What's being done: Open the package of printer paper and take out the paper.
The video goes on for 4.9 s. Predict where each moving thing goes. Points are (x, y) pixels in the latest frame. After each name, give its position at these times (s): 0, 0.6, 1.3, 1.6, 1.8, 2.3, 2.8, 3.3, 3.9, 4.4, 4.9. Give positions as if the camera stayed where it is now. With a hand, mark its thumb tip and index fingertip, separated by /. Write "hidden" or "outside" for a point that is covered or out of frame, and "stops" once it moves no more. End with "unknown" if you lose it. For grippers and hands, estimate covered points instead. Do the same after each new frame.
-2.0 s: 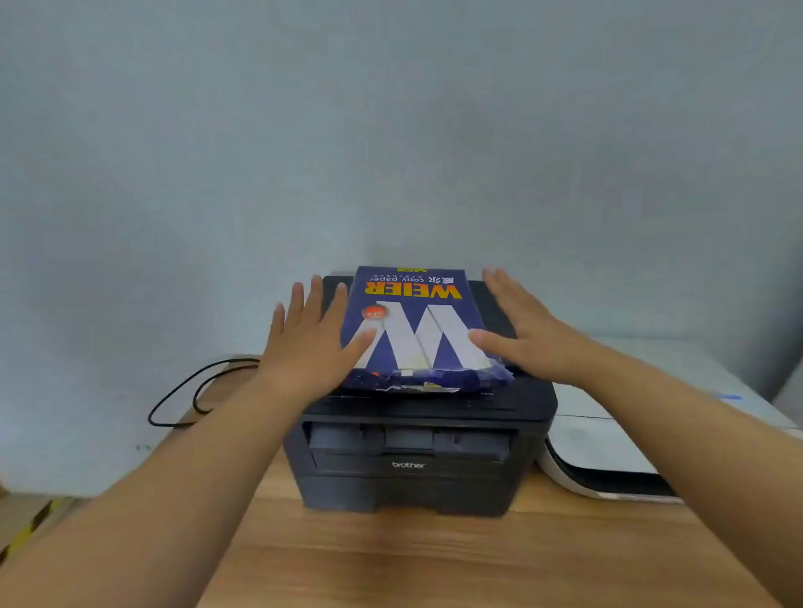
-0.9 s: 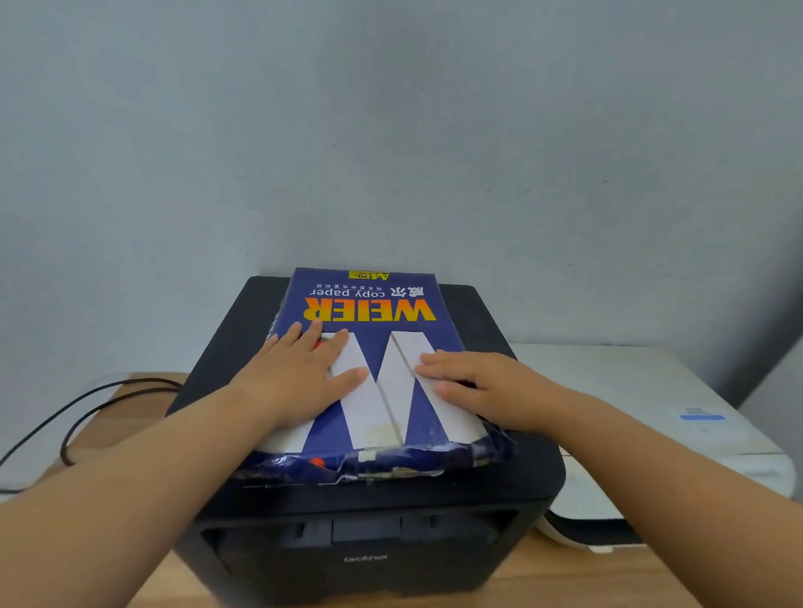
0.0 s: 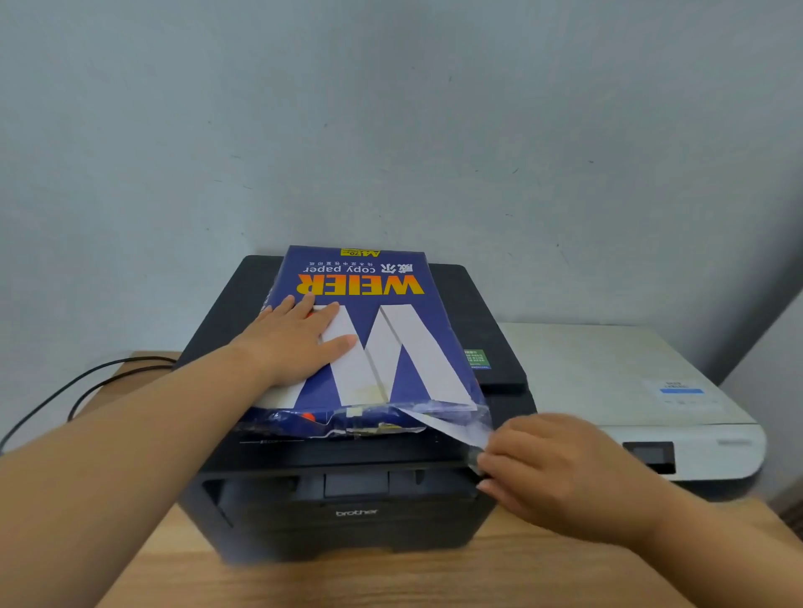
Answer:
left hand: (352, 336)/(338, 297) (353, 336)/(339, 297) (352, 335)/(338, 299) (352, 338)/(341, 305) (324, 330)/(337, 305) (333, 331)/(341, 299) (336, 326)/(342, 298) (334, 326)/(340, 299) (335, 326)/(341, 298) (332, 325)/(340, 299) (321, 323)/(333, 299)
right hand: (484, 465)/(496, 468) (376, 377)/(380, 382) (386, 483)/(391, 498) (306, 378)/(297, 372) (284, 369)/(284, 361) (302, 442)/(313, 396) (250, 516)/(265, 536) (261, 516)/(254, 501) (409, 464)/(402, 436) (383, 452)/(373, 409) (386, 429)/(371, 403)

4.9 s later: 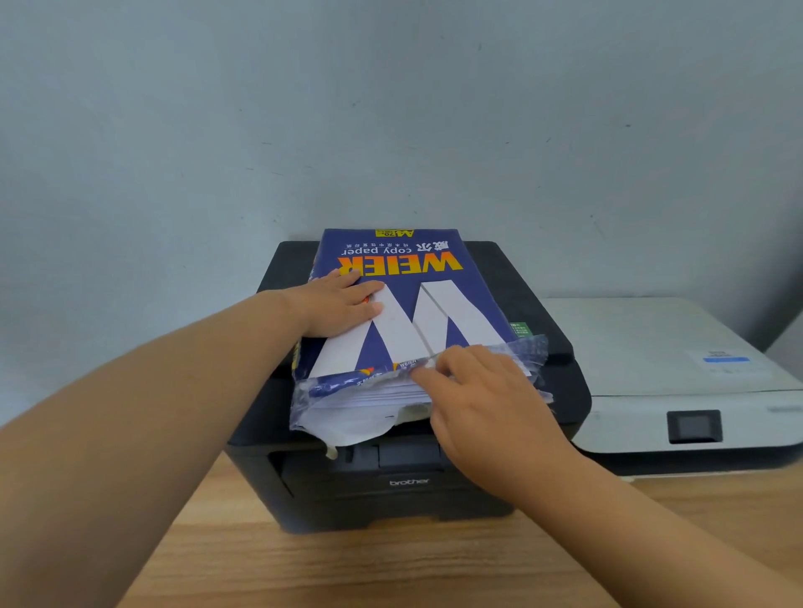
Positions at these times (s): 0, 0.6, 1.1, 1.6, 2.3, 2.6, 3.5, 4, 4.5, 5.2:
stack of white paper sheets: hidden (388, 387) (387, 384) (388, 383) (390, 382) (391, 383) (422, 417) (436, 439) (456, 503) (457, 501)
left hand: (364, 302)/(373, 279) (368, 310)/(376, 287) (360, 306)/(372, 291) (378, 305)/(377, 282) (378, 306)/(377, 283) (383, 302)/(373, 283) (378, 303)/(379, 279) (379, 304)/(380, 278) (373, 281)/(361, 243) (359, 498)/(385, 507)
right hand: (444, 398)/(425, 375) (447, 400)/(431, 376) (419, 362)/(409, 351) (457, 400)/(430, 378) (447, 368)/(429, 363) (447, 384)/(429, 368) (483, 471)/(449, 459) (494, 514)/(460, 508) (512, 569)/(471, 569) outside

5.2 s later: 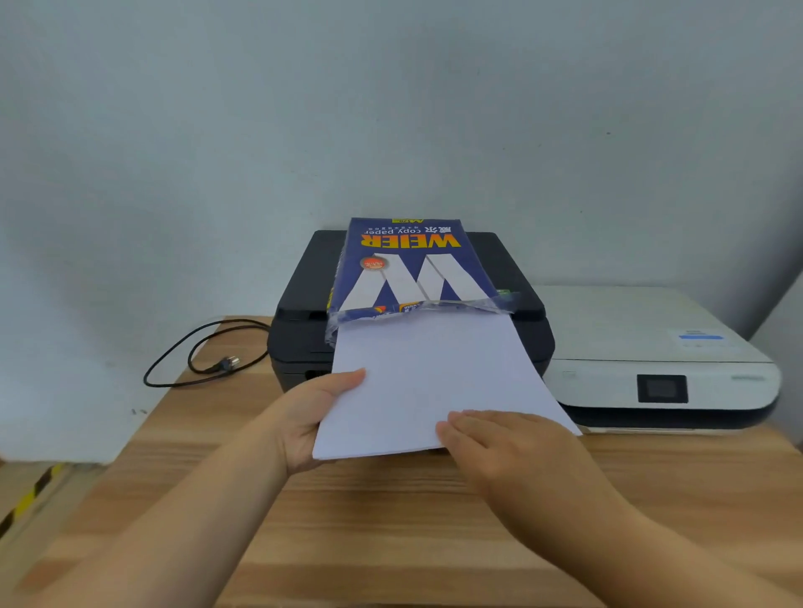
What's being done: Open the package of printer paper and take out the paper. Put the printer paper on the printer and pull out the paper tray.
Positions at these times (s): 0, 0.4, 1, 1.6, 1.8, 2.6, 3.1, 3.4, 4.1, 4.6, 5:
stack of white paper sheets: (433, 376) (437, 398) (484, 505) (739, 357) (721, 313) (644, 326) (636, 324) stops
left hand: (369, 379)/(387, 391) (373, 405)/(394, 411) (426, 543)/(422, 519) (652, 361)/(662, 342) (665, 313)/(663, 294) (620, 330)/(600, 330) (603, 331)/(566, 316) (592, 319)/(571, 319) (628, 424)/(554, 438) stops
right hand: (482, 464)/(448, 459) (543, 361)/(519, 397) (597, 504)/(570, 494) outside outside/(787, 351) (698, 337)/(693, 341) (689, 339)/(698, 324) (692, 330)/(696, 324) (691, 429)/(759, 423) (689, 428)/(759, 427) (685, 431)/(754, 431)

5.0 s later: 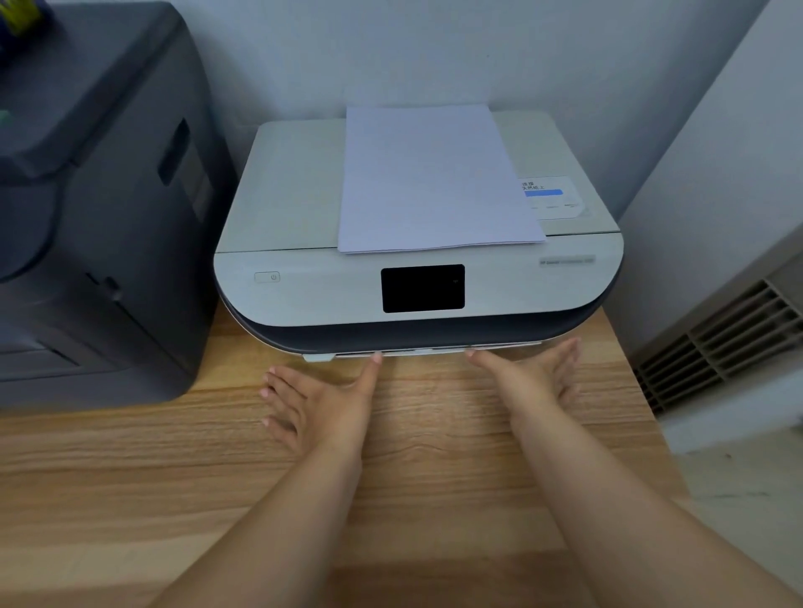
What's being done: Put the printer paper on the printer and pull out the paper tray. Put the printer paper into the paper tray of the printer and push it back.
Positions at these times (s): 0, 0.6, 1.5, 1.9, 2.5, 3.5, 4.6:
light gray printer paper tray: (422, 351) (421, 359) (436, 378) (442, 403) (446, 432) (441, 441) (441, 441)
left hand: (375, 349)/(268, 367) (363, 357)/(261, 371) (333, 411)/(256, 350) (333, 478)/(261, 394) (325, 554)/(263, 436) (313, 549)/(281, 437) (350, 191)/(341, 196)
right hand: (466, 345)/(574, 336) (469, 358)/(568, 335) (519, 402)/(590, 335) (536, 477)/(603, 381) (550, 545)/(612, 425) (559, 511)/(621, 387) (513, 199)/(523, 184)

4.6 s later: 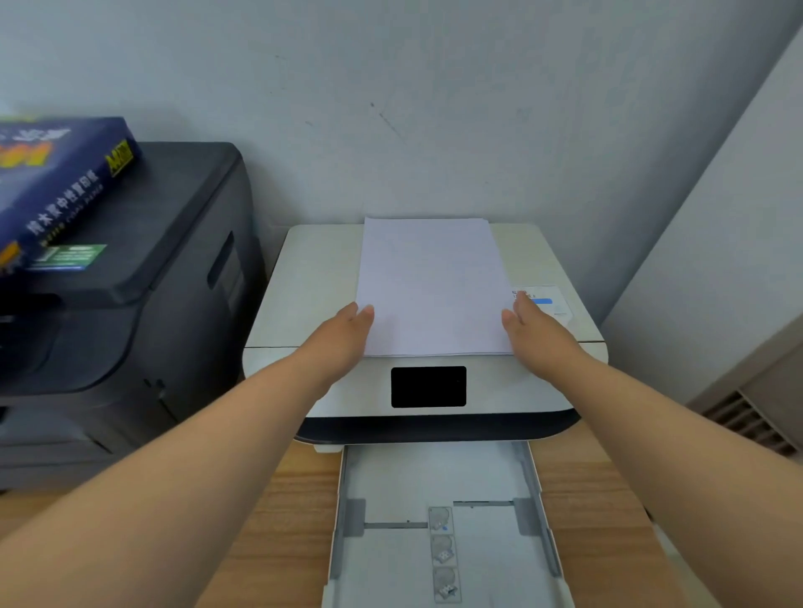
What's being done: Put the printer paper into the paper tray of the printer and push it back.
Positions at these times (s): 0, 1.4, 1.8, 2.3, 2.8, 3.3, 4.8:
stack of white paper sheets: (433, 286) (432, 319) (435, 323) (437, 333) (437, 389) (460, 580) outside
left hand: (368, 302)/(358, 300) (352, 326)/(360, 337) (364, 329)/(371, 342) (341, 314)/(379, 350) (340, 409)/(352, 408) outside/(295, 551) outside/(271, 587)
right hand: (508, 310)/(517, 293) (511, 346)/(504, 342) (499, 340)/(500, 350) (502, 347)/(499, 355) (521, 417)/(509, 411) outside outside

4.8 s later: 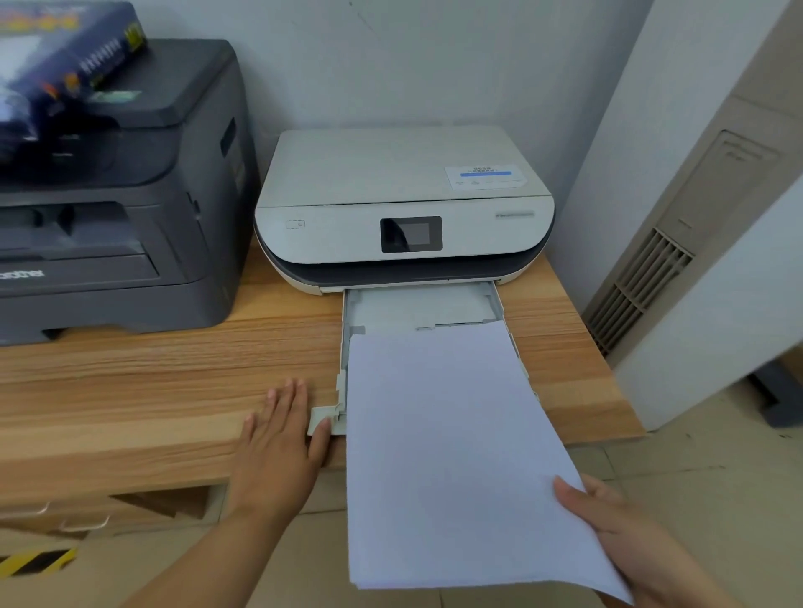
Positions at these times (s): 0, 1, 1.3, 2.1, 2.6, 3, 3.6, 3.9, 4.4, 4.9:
stack of white paper sheets: (454, 449) (448, 453) (444, 454) (446, 446) (440, 402) (439, 388) (433, 371) (432, 359) (428, 339) (429, 344)
left hand: (321, 411)/(296, 372) (321, 412)/(295, 371) (320, 419)/(296, 371) (320, 420)/(290, 374) (318, 420)/(290, 373) (318, 418)/(290, 373) (306, 418)/(285, 374) (320, 421)/(293, 374) stops
right hand: (545, 486)/(519, 485) (538, 471)/(517, 471) (535, 485)/(519, 485) (534, 476)/(511, 477) (521, 431)/(501, 431) (520, 413)/(505, 416) (516, 401)/(509, 406) (501, 376)/(486, 380) (480, 326)/(480, 337) (488, 312)/(499, 309)

